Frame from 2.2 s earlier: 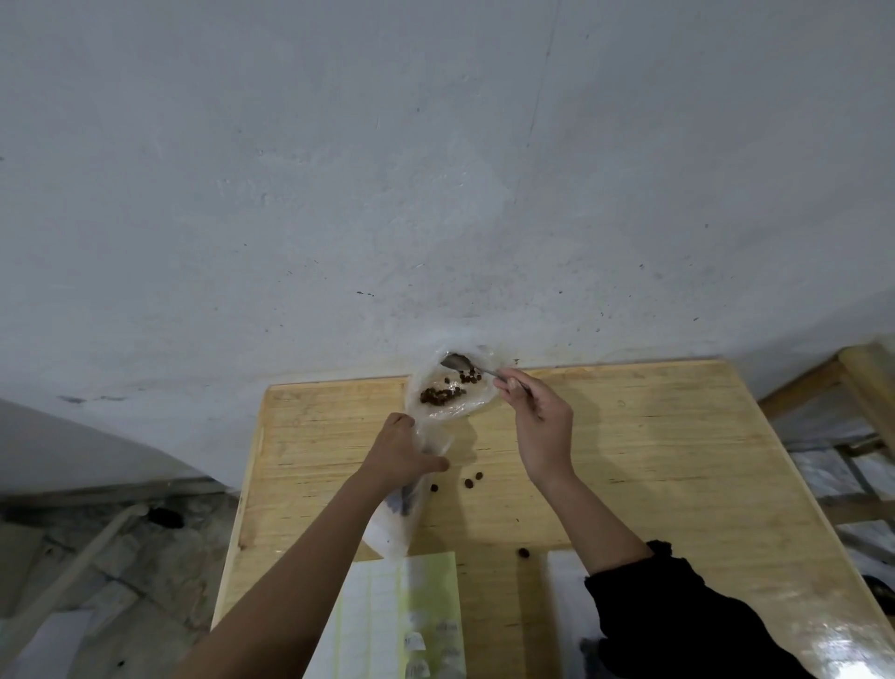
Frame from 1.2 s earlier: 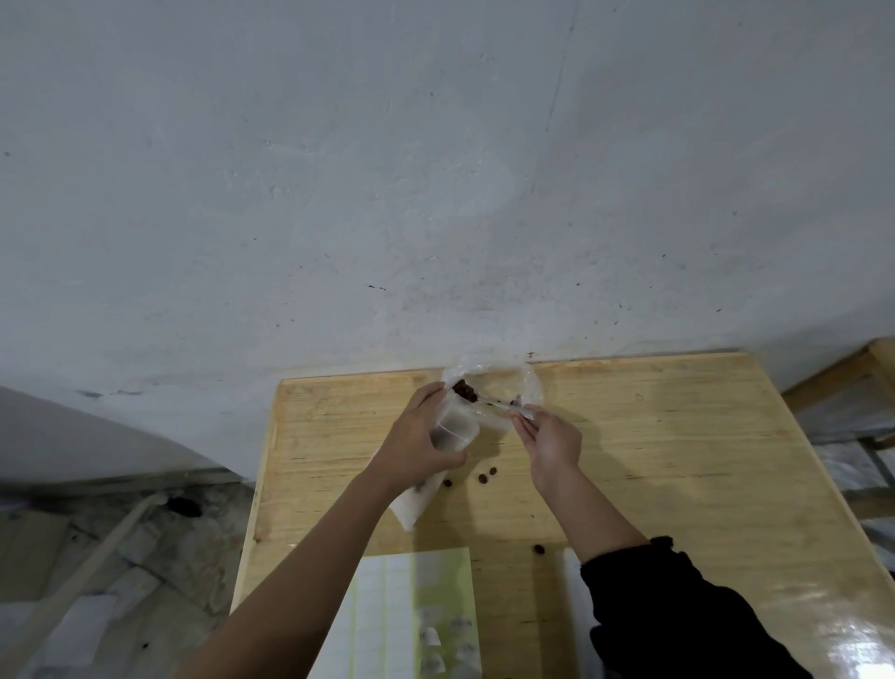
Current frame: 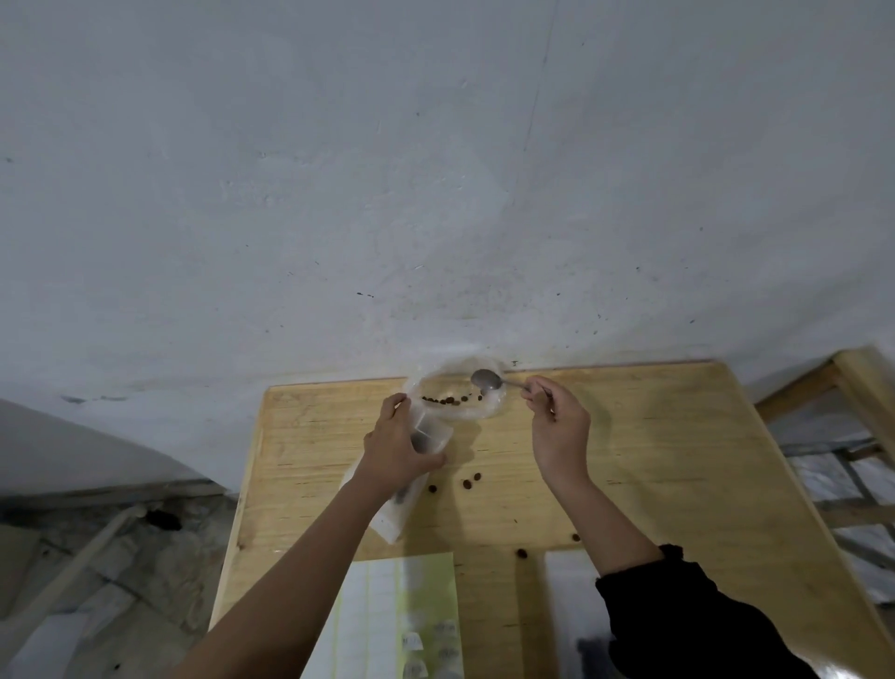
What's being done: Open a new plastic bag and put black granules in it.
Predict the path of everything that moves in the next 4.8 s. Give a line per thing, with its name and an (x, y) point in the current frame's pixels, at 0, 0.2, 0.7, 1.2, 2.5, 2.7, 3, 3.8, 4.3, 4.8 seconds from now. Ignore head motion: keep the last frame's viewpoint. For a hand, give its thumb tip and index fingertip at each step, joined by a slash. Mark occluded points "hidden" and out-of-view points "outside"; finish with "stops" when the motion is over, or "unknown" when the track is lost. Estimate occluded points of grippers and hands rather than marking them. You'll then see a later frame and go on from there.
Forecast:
metal spoon: (515, 386) (518, 391) (500, 396) (485, 370) (475, 412) (478, 413) (491, 403) (503, 383) stops
clear plastic container: (457, 388) (466, 387) (464, 388) (457, 385) (474, 390) (475, 391) (457, 387) (456, 390) (460, 390) (464, 385)
plastic bag of black granules: (403, 484) (411, 470) (412, 483) (411, 507) (412, 477) (409, 477) (400, 479) (398, 495) (408, 498) (423, 483)
left hand: (451, 454)/(415, 406) (462, 449)/(427, 389) (459, 456)/(431, 415) (459, 475)/(428, 432) (449, 460)/(438, 400) (449, 459)/(434, 401) (445, 452)/(416, 406) (438, 462)/(414, 420) (451, 462)/(422, 421) (459, 439)/(425, 404)
right hand: (535, 388)/(525, 379) (538, 399)/(528, 389) (527, 399)/(519, 392) (508, 385)/(500, 369) (500, 426)/(494, 420) (507, 423)/(498, 420) (527, 414)/(521, 411) (532, 392)/(524, 379) (511, 399)/(503, 382) (519, 397)/(512, 381)

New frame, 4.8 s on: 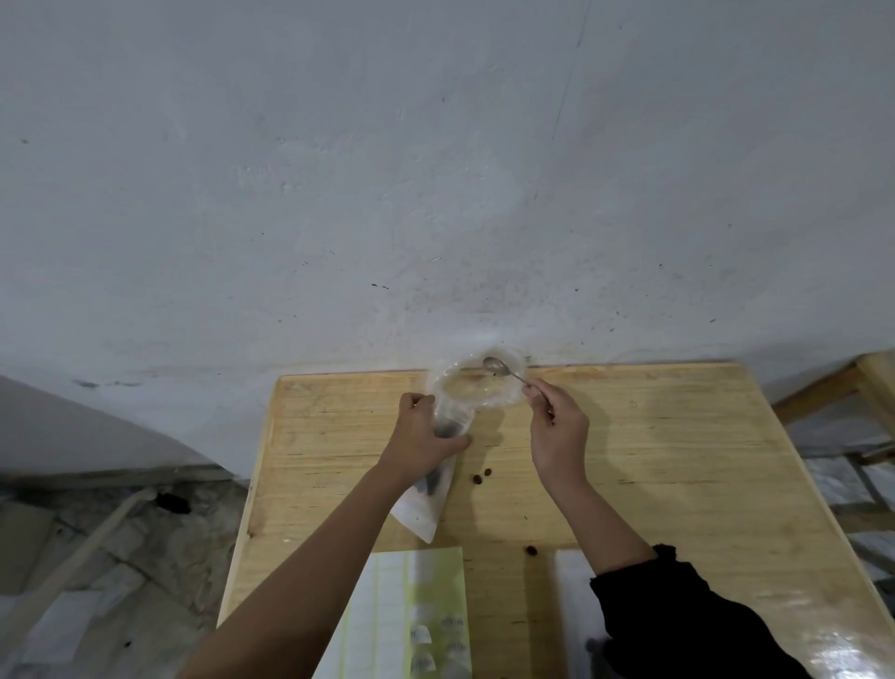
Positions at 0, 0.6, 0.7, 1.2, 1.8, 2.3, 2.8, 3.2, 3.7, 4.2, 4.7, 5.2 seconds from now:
metal spoon: (517, 375) (501, 374) (504, 378) (522, 400) (531, 386) (531, 389) (528, 403) (524, 393) (494, 392) (595, 389) (567, 409) (556, 412)
plastic bag of black granules: (434, 477) (443, 476) (443, 476) (437, 479) (430, 473) (430, 477) (424, 466) (422, 475) (423, 466) (418, 469) (415, 477) (409, 481)
left hand: (471, 434)/(437, 398) (474, 427)/(435, 396) (475, 427)/(438, 395) (480, 441)/(448, 399) (465, 435)/(438, 395) (470, 444)/(445, 405) (469, 448)/(452, 402) (466, 443)/(437, 400) (461, 431)/(426, 388) (460, 435)/(426, 393) (457, 438)/(417, 386) (453, 441)/(415, 389)
right hand: (534, 393)/(527, 377) (515, 401)/(508, 375) (517, 402)/(510, 380) (552, 411)/(539, 403) (564, 400)/(555, 390) (556, 403)/(548, 393) (565, 418)/(557, 412) (567, 412)/(558, 405) (543, 393)/(533, 392) (634, 418)/(633, 414) (586, 439)/(583, 430) (574, 451)/(568, 434)

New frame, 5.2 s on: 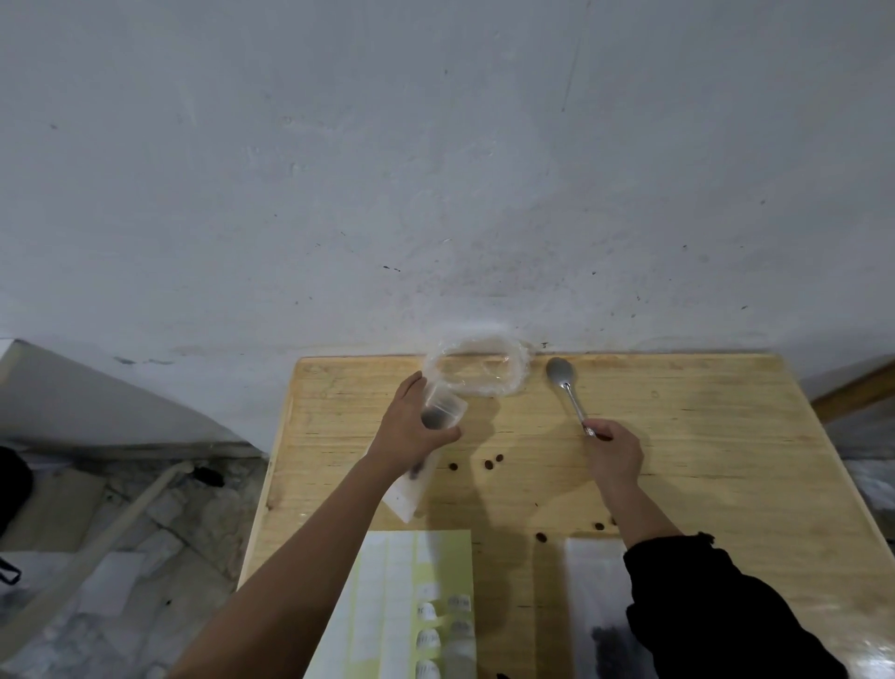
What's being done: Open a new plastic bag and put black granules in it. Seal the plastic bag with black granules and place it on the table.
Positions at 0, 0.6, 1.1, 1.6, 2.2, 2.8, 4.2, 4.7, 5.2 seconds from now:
plastic bag of black granules: (420, 462) (417, 449) (453, 410) (504, 412) (674, 410) (781, 457) (368, 540) (358, 521) (360, 504)
small white sticker label: hidden hidden hidden hidden hidden hidden hidden (446, 494) (359, 436)
left hand: (464, 424)/(427, 372) (455, 411)/(421, 365) (430, 343)/(441, 313) (477, 352)/(477, 328) (665, 321)/(676, 305) (756, 350)/(791, 333) (336, 511)/(337, 481) (339, 485)/(343, 454) (348, 464)/(352, 426)
right hand: (589, 439)/(583, 422) (591, 428)/(586, 412) (471, 351)/(469, 329) (547, 347)/(549, 343) (701, 327)/(727, 321) (843, 373)/(861, 356) (467, 601)/(472, 592) (446, 496)/(450, 492) (345, 440)/(353, 432)

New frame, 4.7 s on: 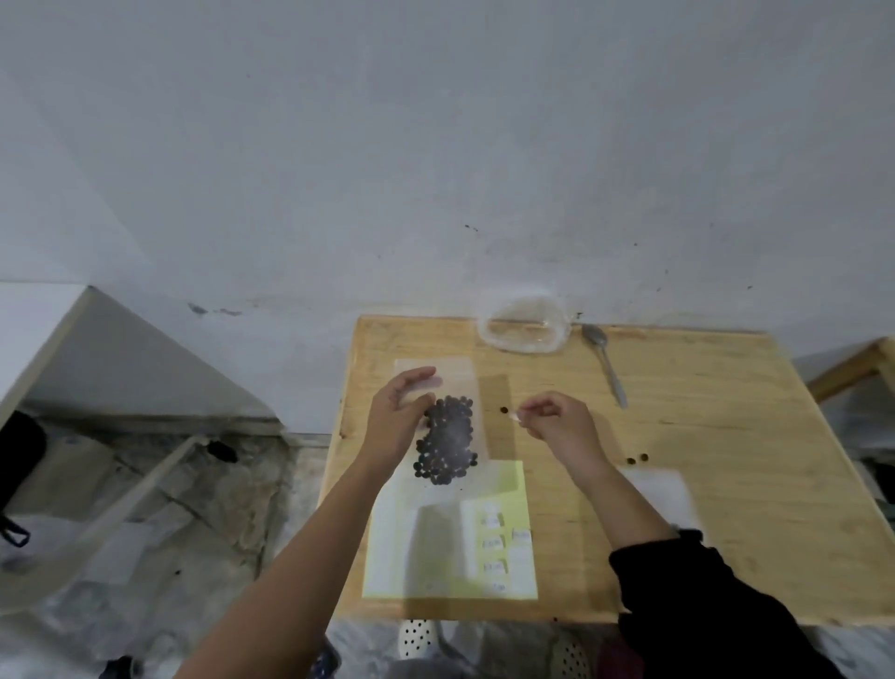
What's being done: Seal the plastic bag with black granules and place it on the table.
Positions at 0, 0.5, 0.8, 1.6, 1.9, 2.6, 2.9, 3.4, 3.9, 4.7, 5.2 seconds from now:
plastic bag of black granules: (443, 430) (456, 407) (442, 397) (421, 354) (408, 359) stops
plastic bag of black granules: (663, 510) (663, 510) (663, 510) (663, 510) (663, 510) (663, 510) (667, 541) (648, 493) (481, 442) (487, 416) (493, 366)
small white sticker label: (513, 416) (453, 354) (436, 345) (415, 317) (406, 326) stops
small white sticker label: hidden hidden hidden hidden hidden hidden hidden hidden hidden (541, 403) (495, 324)
left hand: (430, 398)/(435, 372) (446, 375)/(454, 341) (430, 358)/(436, 327) (393, 317)/(381, 301) (395, 334)/(382, 318) (593, 414)/(588, 399) (632, 501)/(606, 467) (626, 456)/(612, 423) (464, 403)/(457, 385) (487, 395)/(487, 362) (486, 355)/(490, 316)
right hand: (517, 414)/(520, 412) (447, 353)/(454, 346) (428, 341)/(462, 322) (435, 341)/(441, 329) (427, 353)/(427, 337) (661, 439)/(666, 424) (691, 526)/(710, 518) (681, 487)/(687, 475) (532, 498)/(536, 495) (537, 399)/(542, 403) (492, 322)/(495, 324)

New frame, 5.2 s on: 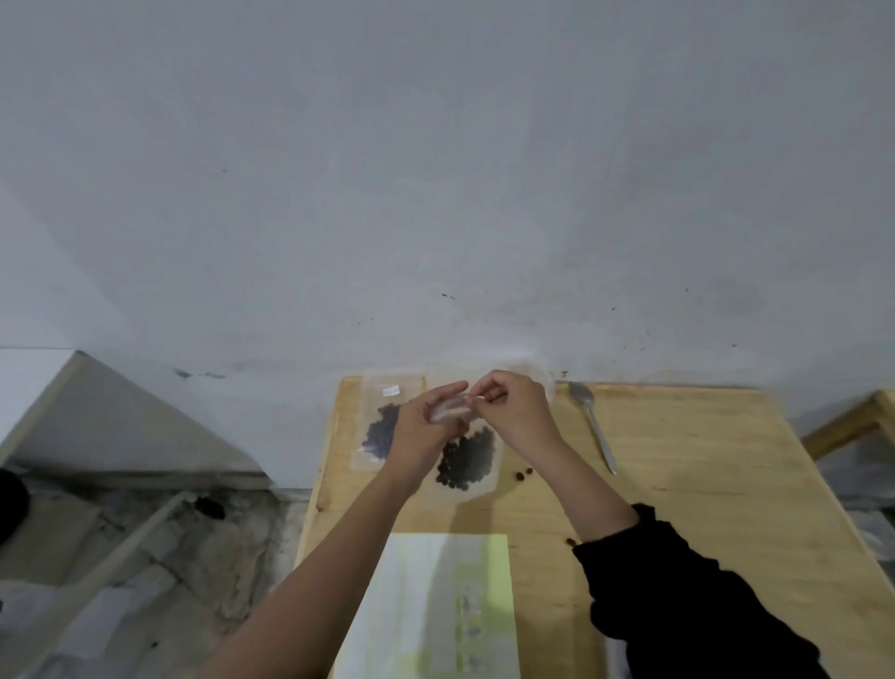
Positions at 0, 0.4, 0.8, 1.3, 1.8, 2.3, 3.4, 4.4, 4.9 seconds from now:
plastic bag of black granules: (466, 445) (466, 432) (433, 421) (398, 421) (398, 414) (393, 428) stops
plastic bag of black granules: (615, 654) (615, 654) (615, 654) (615, 654) (615, 654) (615, 654) (480, 525) (497, 531) (499, 530)
small white sticker label: (468, 399) (468, 391) (432, 375) (395, 385) stops
left hand: (461, 428)/(466, 388) (463, 392)/(463, 378) (415, 370)/(415, 351) (374, 413)/(362, 398) (388, 403)/(376, 392) (564, 506)/(560, 481) (469, 480)/(468, 461) (497, 479)/(500, 457) (494, 469)/(506, 459)
right hand: (467, 395)/(470, 397) (465, 381)/(498, 367) (453, 402)/(463, 389) (416, 409)/(418, 394) (427, 416)/(424, 395) (645, 520)/(644, 499) (530, 554)/(537, 554) (492, 467)/(499, 465) (500, 474)/(510, 470)

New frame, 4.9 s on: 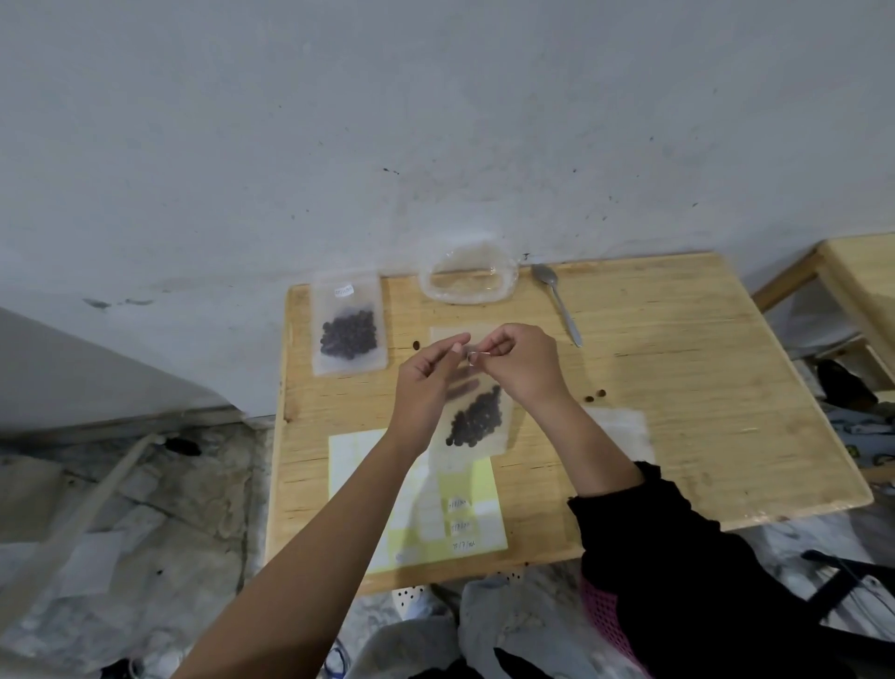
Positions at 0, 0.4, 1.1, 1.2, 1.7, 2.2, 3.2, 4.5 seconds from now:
plastic bag of black granules: (471, 405) (473, 393) (509, 376) (507, 372) (457, 342) (370, 318) (348, 322) (348, 322)
plastic bag of black granules: (625, 441) (625, 441) (625, 441) (625, 441) (625, 441) (625, 441) (625, 441) (458, 429)
small white sticker label: (473, 354) (475, 345) (514, 327) (512, 327) (433, 293) (364, 274) (346, 289) (346, 289)
left hand: (461, 349)/(472, 338) (474, 346)/(473, 328) (504, 327)/(502, 305) (504, 330)/(503, 307) (427, 293)/(395, 261) (341, 306)/(320, 280) (466, 323)/(457, 306) (441, 392)/(439, 373)
right hand: (468, 354)/(477, 349) (470, 340)/(503, 321) (515, 328)/(535, 292) (522, 332)/(539, 288) (463, 322)/(476, 286) (379, 294)/(388, 272) (518, 313)/(516, 297) (502, 442)/(503, 439)

